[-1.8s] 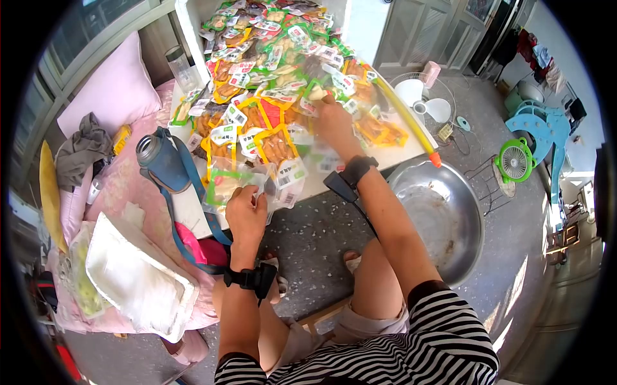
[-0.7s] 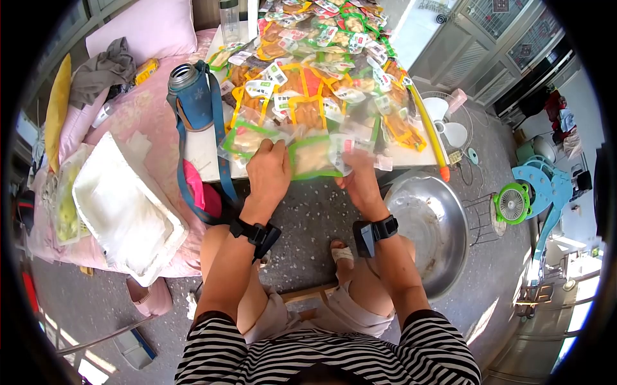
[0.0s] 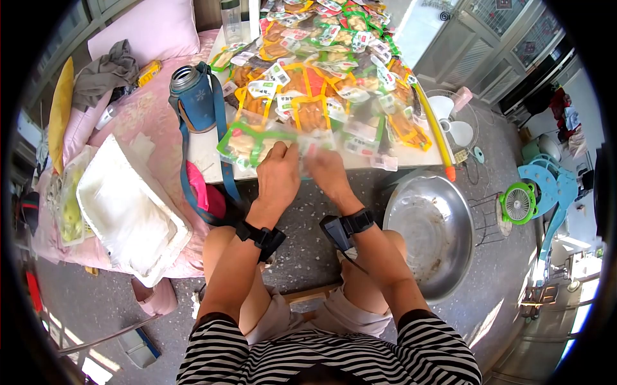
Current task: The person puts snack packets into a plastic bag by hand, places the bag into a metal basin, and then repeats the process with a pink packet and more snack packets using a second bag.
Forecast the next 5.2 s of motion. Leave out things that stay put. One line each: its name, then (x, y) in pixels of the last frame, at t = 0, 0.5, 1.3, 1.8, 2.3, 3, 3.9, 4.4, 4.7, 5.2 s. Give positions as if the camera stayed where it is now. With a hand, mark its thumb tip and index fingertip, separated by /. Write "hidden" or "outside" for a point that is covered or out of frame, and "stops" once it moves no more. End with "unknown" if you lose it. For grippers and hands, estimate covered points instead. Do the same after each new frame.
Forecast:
green-edged snack packet: (273, 147) (264, 145) (253, 137) (253, 133) (255, 136) (253, 136) hidden hidden hidden hidden
green-edged snack packet: hidden hidden (336, 60) (336, 60) (344, 115) (325, 152) (251, 139) stops
left hand: (293, 161)/(296, 148) (287, 158)/(291, 145) (292, 155)/(294, 148) (286, 151)/(287, 148) (284, 149)/(284, 146) (284, 151)/(284, 146) (286, 153)/(289, 147) (297, 167)/(290, 149) (284, 171)/(282, 145) (276, 160)/(278, 147)
right hand: (305, 156)/(302, 160) (296, 159)/(291, 165) (286, 148)/(280, 152) (349, 72)/(347, 64) (365, 125)/(365, 120) (345, 145)/(341, 135) (283, 153)/(277, 157) (317, 130)/(318, 131) (303, 124)/(302, 127) (281, 138)/(282, 147)

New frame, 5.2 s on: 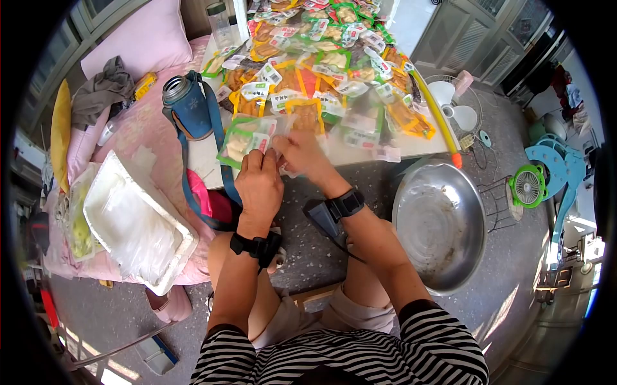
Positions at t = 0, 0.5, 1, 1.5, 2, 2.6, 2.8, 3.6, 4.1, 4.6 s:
clear plastic bag: (255, 143) (445, 140) (428, 237) (430, 243) stops
green-edged snack packet: (247, 141) (438, 138) (426, 237) (428, 240) stops
clear plastic bag: hidden hidden hidden hidden (134, 226) (110, 236) (115, 241) (296, 173) (307, 151) (290, 153)
left hand: (273, 161)/(273, 149) (273, 163)/(261, 144) (255, 159)/(248, 145) (131, 240)/(123, 228) (109, 227)/(105, 241) (71, 236)/(75, 225) (66, 237)/(72, 219) (226, 130)/(229, 122) (319, 182)/(306, 171) (293, 169)/(289, 170)
right hand: (276, 138)/(278, 148) (468, 150)/(460, 138) (446, 235)/(441, 231) (523, 199)/(503, 166) (309, 184)/(301, 188) (333, 182)/(325, 183) (331, 182)/(323, 183) (350, 154)/(334, 151) (320, 150)/(319, 160) (301, 148)/(308, 159)

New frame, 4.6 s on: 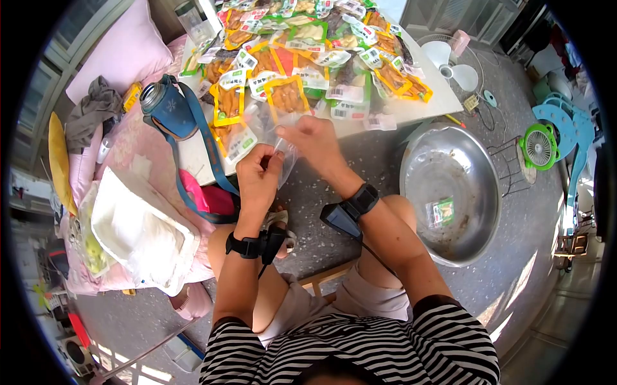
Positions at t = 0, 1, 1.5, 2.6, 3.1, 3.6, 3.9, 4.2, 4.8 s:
clear plastic bag: (270, 137) (228, 133) (237, 143) (212, 142) (212, 143) (210, 141) (212, 141) stops
yellow-edged snack packet: (287, 101) (302, 118) (290, 156) (210, 144) (210, 145) (209, 144) (210, 144) (212, 144) (202, 147)
yellow-edged snack packet: (228, 99) (228, 99) (228, 99) (228, 99) (223, 99) (232, 75) (287, 95) (288, 136) (225, 149)
left hand: (276, 153)/(272, 155) (250, 147)/(250, 140) (261, 152)/(260, 140) (224, 151)/(225, 150) (230, 152)/(230, 152) (228, 151)/(228, 154) (229, 151)/(229, 149) (234, 151)/(234, 147) (235, 150)/(234, 150)
right hand: (279, 130)/(290, 140) (319, 119)/(316, 114) (299, 143)/(293, 140) (233, 96)/(231, 99) (232, 98)/(236, 95) (250, 89)/(238, 72) (297, 106)/(286, 89) (294, 119)/(300, 118) (249, 135)/(244, 135)

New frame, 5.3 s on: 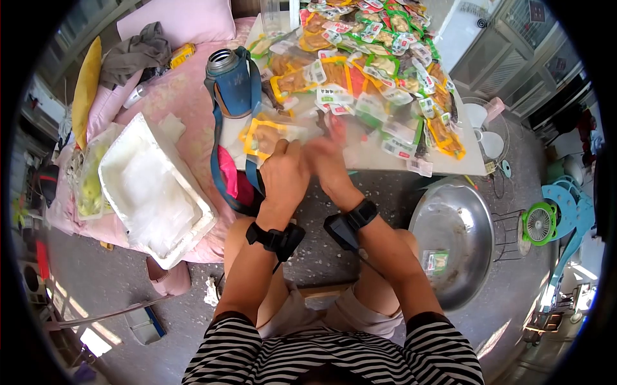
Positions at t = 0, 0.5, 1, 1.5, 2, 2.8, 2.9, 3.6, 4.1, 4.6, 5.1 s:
clear plastic bag: (275, 137) (265, 133) (248, 128) (270, 129) (263, 138) (264, 136) (263, 133) (265, 133) (281, 135) (335, 119) (470, 248)
yellow-edged snack packet: (270, 137) (268, 135) (252, 129) (272, 130) (260, 140) hidden hidden hidden hidden hidden hidden
yellow-edged snack packet: (286, 132) (286, 132) (286, 132) (342, 121) (329, 150) (265, 134) (261, 131) (263, 130) (275, 132) (334, 117) (470, 246)
left hand: (297, 155)/(299, 145) (242, 124)/(248, 123) (220, 121)/(229, 117) (258, 123)/(261, 120) (295, 147)/(294, 134) (299, 153)/(300, 143) (297, 152)/(298, 142) (281, 140)/(279, 136) (298, 161)/(301, 148) (328, 168)/(325, 146) (241, 139)/(231, 123)
right hand: (303, 148)/(301, 147) (322, 138)/(321, 133) (292, 142)/(303, 124) (370, 109)/(365, 110) (344, 131)/(340, 132) (302, 147)/(299, 147) (298, 145)/(293, 144) (305, 127)/(304, 143) (320, 119)/(316, 128) (356, 102)/(344, 102) (473, 261)/(469, 259)

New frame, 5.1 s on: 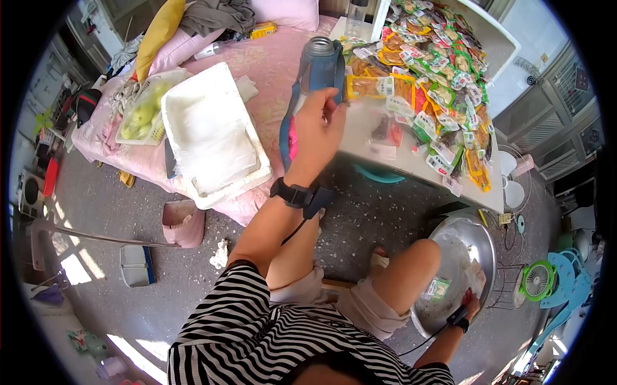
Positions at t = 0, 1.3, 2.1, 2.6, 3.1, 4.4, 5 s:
clear plastic bag: (472, 279) (450, 297) stops
yellow-edged snack packet: (473, 277) (451, 298) stops
clear plastic bag: hidden (301, 117) (364, 127) (381, 143) (379, 141) (364, 104) (363, 112)
left hand: (338, 108)/(336, 92) (277, 102)/(288, 95) (329, 86)/(329, 89) (389, 156)/(380, 147) (384, 150)/(378, 147) (356, 112)/(360, 107) (364, 125)/(363, 124)
right hand: (473, 291)/(470, 289) (388, 176)/(395, 148) (423, 145)/(392, 142) (387, 143)/(384, 149) (380, 137)/(385, 145) (420, 139)/(418, 142) (407, 147)/(408, 148)

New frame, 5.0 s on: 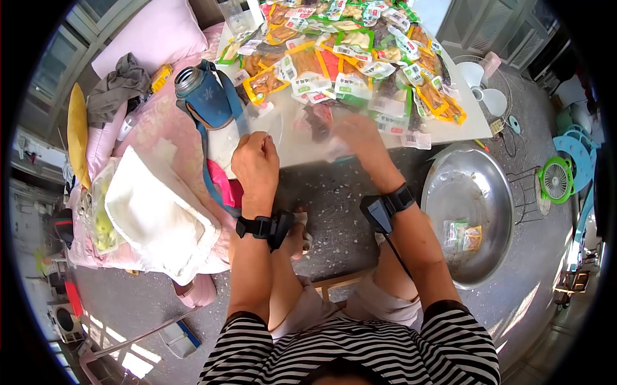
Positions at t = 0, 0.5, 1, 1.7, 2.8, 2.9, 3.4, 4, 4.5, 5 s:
clear plastic bag: (258, 125) (279, 134) (284, 141) (283, 120) (284, 125) (281, 125) (269, 124) (267, 130) (265, 138) (266, 136)
pink-labelled dark snack packet: (321, 128) (357, 152) (309, 141) (285, 119) (277, 124) (275, 120) (262, 125) (258, 129) (249, 138) (245, 133)
pink-labelled dark snack packet: hidden hidden hidden hidden (319, 101) (318, 88) (338, 140) (332, 162) (295, 140) (286, 140)
left hand: (267, 140)/(266, 139) (300, 142)/(297, 137) (317, 148)/(318, 140) (308, 142)/(312, 130) (304, 141)/(305, 138) (304, 141)/(305, 137) (288, 134)/(288, 133) (303, 144)/(303, 141) (314, 152)/(313, 148) (317, 153)/(314, 152)
right hand: (335, 131)/(337, 129) (376, 140)/(375, 137) (334, 143)/(325, 138) (314, 142)/(306, 140) (340, 115)/(340, 109) (347, 109)/(347, 106) (366, 146)/(362, 155) (343, 151)/(340, 160) (336, 141)/(326, 133) (331, 143)/(327, 150)

